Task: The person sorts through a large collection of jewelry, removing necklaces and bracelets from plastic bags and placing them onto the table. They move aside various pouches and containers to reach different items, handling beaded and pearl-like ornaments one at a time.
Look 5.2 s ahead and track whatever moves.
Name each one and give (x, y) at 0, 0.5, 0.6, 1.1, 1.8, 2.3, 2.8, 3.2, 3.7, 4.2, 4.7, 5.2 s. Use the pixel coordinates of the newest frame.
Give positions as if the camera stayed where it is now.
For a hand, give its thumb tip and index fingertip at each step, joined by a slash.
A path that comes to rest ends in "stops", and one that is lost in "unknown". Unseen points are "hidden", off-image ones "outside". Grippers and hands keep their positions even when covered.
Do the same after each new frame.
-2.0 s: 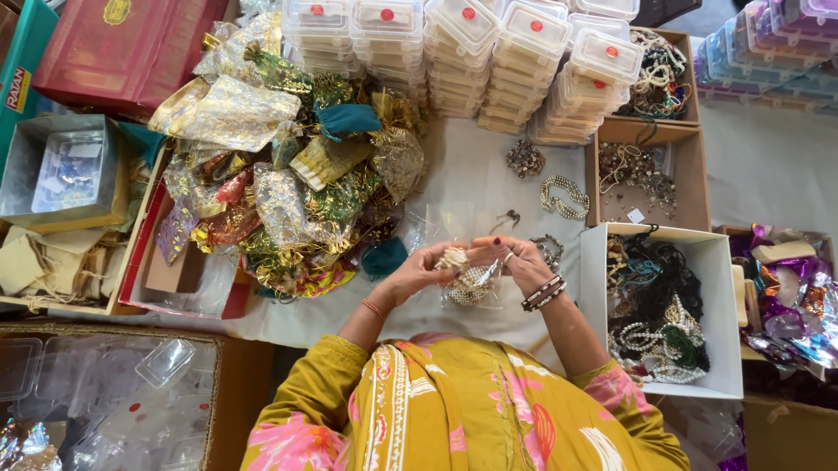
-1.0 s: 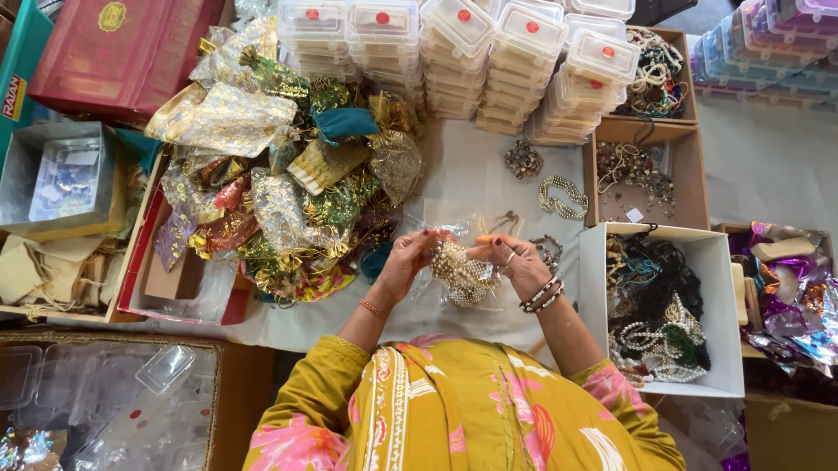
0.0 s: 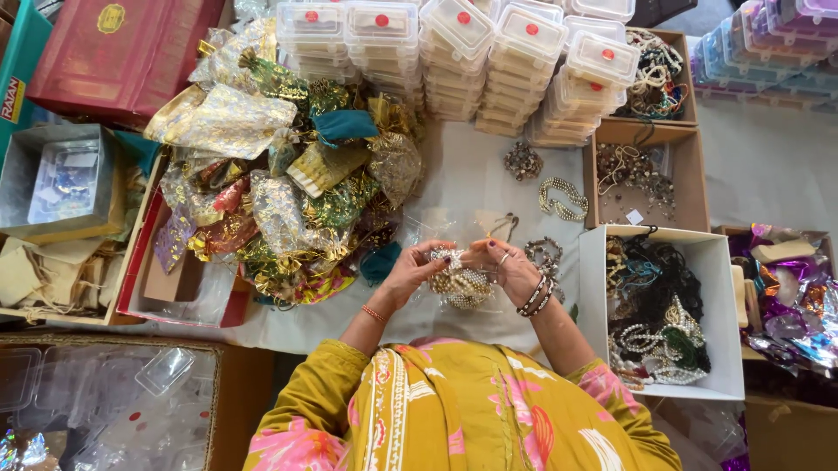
clear bag of pearl and gold jewelry: (458, 273) (462, 276) (463, 274) (460, 264) (470, 241) (457, 257) (459, 214) (467, 178) (468, 169) stops
clear bag of pearl and gold jewelry: (466, 300) (466, 300) (466, 300) (466, 300) (466, 300) (466, 300) (466, 300) (466, 300) (466, 300) (466, 300) (474, 284) (475, 288)
left hand: (444, 258)/(452, 243) (442, 256)/(453, 253) (440, 251)/(452, 245) (441, 245)/(448, 241) (444, 243)/(447, 234) (456, 265)/(461, 252) (451, 228)/(418, 189) (450, 191)/(443, 174) (448, 171)/(435, 143) (467, 213)/(464, 182) (470, 255)/(477, 243) (459, 287)/(468, 273)
right hand: (493, 243)/(474, 247) (484, 258)/(483, 256) (486, 256)/(486, 254) (498, 261)/(476, 255) (493, 242)/(487, 237) (470, 273)/(470, 222) (475, 224)/(473, 212) (484, 198)/(484, 183) (474, 186)/(481, 185) (497, 231)/(496, 225) (505, 272)/(512, 264) (492, 295)/(500, 271)

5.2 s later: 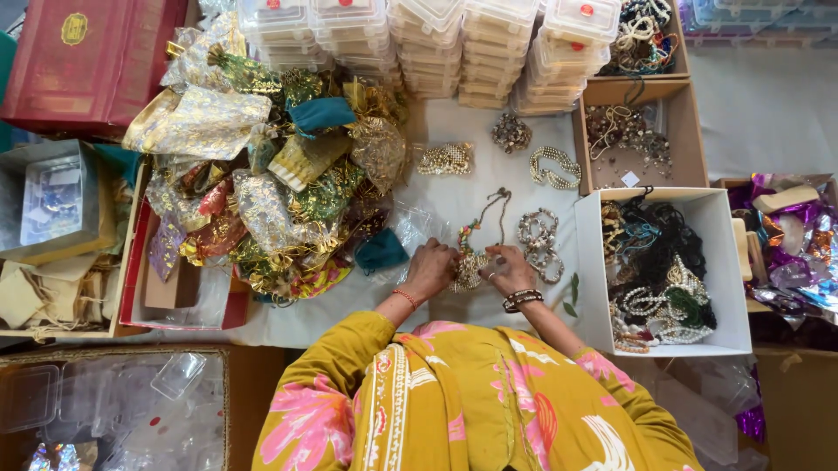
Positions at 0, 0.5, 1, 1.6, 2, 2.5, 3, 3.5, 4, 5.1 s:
clear bag of pearl and gold jewelry: (469, 270) (470, 275) (466, 269) (470, 245) (464, 218) (457, 176) (449, 154) (437, 162) stops
small clear plastic bag: (416, 226) (416, 226) (416, 226) (416, 226) (416, 226) (416, 226) (416, 226) (416, 226) (416, 226) (391, 246)
left hand: (449, 270)/(456, 256) (456, 277)/(460, 264) (444, 300)/(457, 268) (450, 238)/(452, 236) (440, 223)/(436, 203) (431, 189)/(437, 171) (424, 179)/(433, 153) (414, 222)/(419, 204) (387, 269)/(388, 255) (365, 268)/(363, 258)
right hand: (483, 275)/(489, 251) (479, 288)/(478, 266) (479, 298)/(475, 268) (495, 245)/(489, 237) (484, 227)/(480, 217) (468, 186)/(469, 180) (459, 164)/(467, 162) (505, 197)/(504, 191) (442, 246)/(439, 240) (415, 253)/(405, 252)

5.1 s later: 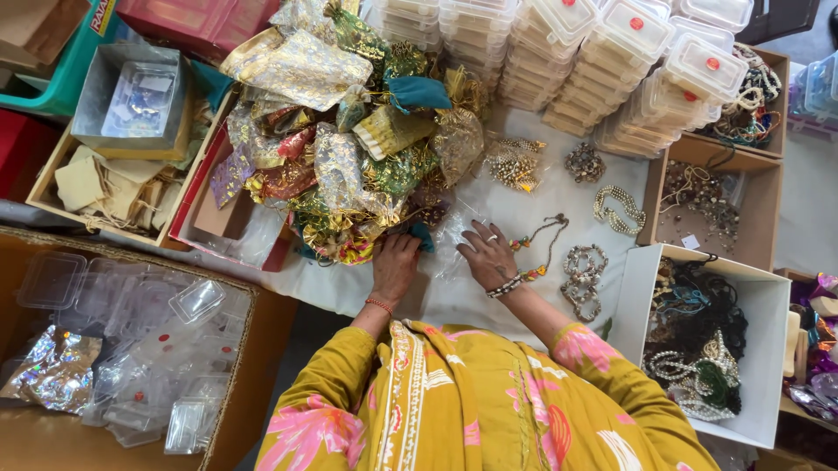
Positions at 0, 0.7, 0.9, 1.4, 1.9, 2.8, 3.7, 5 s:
small clear plastic bag: (453, 238) (465, 242) (486, 238) (482, 242) (485, 245) (481, 248) (472, 215) (478, 210)
left hand: (417, 252)/(418, 242) (424, 258)/(426, 234) (444, 239)/(442, 223) (455, 241)/(460, 233) (463, 241)/(437, 208) (473, 243)/(467, 235) (453, 235)/(450, 228) (476, 200)/(463, 179)
right hand: (470, 252)/(461, 248) (536, 248)/(533, 243) (537, 246)/(533, 242) (528, 249)/(517, 245) (519, 249)/(522, 254) (490, 258)/(488, 259) (507, 183)/(510, 170) (528, 182)/(531, 174)

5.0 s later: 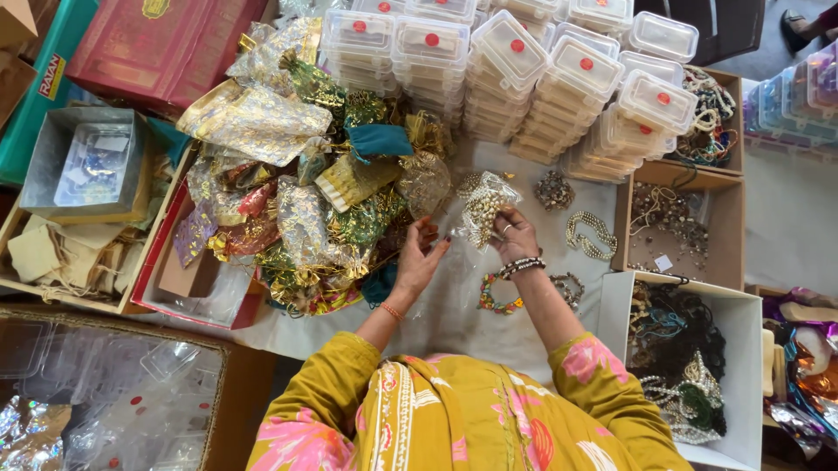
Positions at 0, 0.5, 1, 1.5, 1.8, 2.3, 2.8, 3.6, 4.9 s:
clear bag of pearl and gold jewelry: (483, 209) (469, 235) (486, 197) (480, 196) (481, 194) (484, 174) (483, 181) stops
small clear plastic bag: (446, 262) (446, 262) (446, 262) (446, 262) (446, 262) (446, 262) (446, 262) (451, 310) (452, 306)
left hand: (446, 242)/(432, 221) (446, 242)/(445, 233) (429, 261)/(426, 245) (422, 263)/(422, 254) (424, 265)/(426, 256) (422, 293)/(421, 275) (423, 320)/(429, 289) (430, 321)/(432, 296) (440, 285)/(445, 281)
right hand: (498, 218)/(501, 210) (488, 241)/(481, 231) (496, 211)/(495, 207) (478, 217)/(478, 228) (470, 216)/(477, 212) (480, 194)/(482, 187) (485, 243)/(490, 240) (460, 314)/(475, 296) (470, 299)/(483, 267)

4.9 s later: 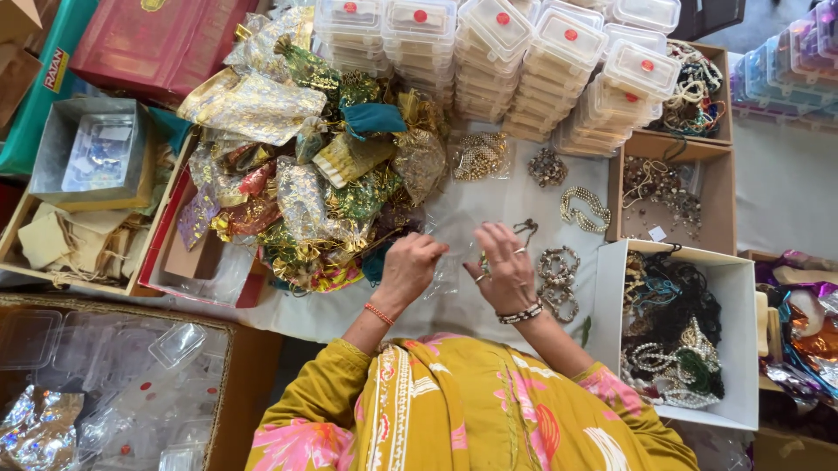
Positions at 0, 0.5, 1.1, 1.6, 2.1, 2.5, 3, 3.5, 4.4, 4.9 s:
small clear plastic bag: (448, 259) (452, 261) (450, 252) (452, 238) (446, 196) (449, 199) (454, 233) (458, 263) (448, 277) (476, 258)
bunch of brown and silver beads: (547, 167) (547, 167) (547, 167) (547, 167) (536, 161) (529, 175) (508, 222) (473, 257) (447, 282) (470, 268)
left hand: (438, 251)/(443, 247) (450, 250)/(431, 225) (444, 251)/(441, 250) (436, 248)/(433, 241) (443, 243)/(448, 236) (439, 235)/(436, 230) (452, 253)/(453, 235) (456, 269)/(458, 233) (441, 273)/(473, 250) (432, 222)/(453, 208)
right hand: (468, 263)/(479, 229) (471, 264)/(477, 267) (465, 263)/(454, 274) (501, 231)/(503, 223) (522, 163)/(545, 134) (533, 176)/(528, 158) (511, 217)/(510, 201) (479, 254)/(475, 234) (512, 264)/(503, 227) (504, 251)/(498, 253)

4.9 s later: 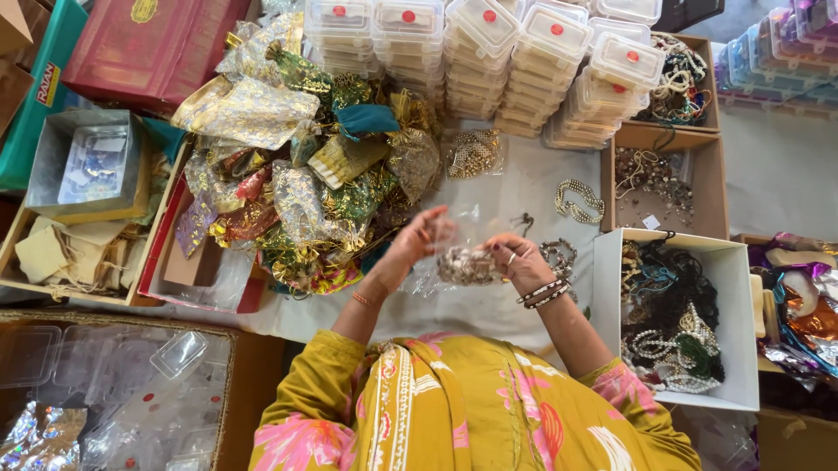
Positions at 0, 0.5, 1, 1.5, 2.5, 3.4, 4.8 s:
small clear plastic bag: (467, 251) (468, 247) (466, 249) (461, 267) (466, 255) (469, 248) (458, 266)
bunch of brown and silver beads: (465, 266) (465, 260) (460, 260) (456, 280) (465, 259) (467, 265) (458, 266)
left hand: (423, 220)/(444, 205) (448, 243)/(460, 242) (442, 238)/(452, 235) (451, 245)/(457, 240) (447, 248)/(458, 246) (442, 242)/(455, 241) (431, 254)/(441, 252)
right hand: (497, 246)/(491, 248) (502, 244)/(497, 245) (499, 253)/(494, 252) (492, 249)/(484, 244) (493, 253)/(482, 248) (497, 244)/(488, 234) (489, 267)/(482, 250)

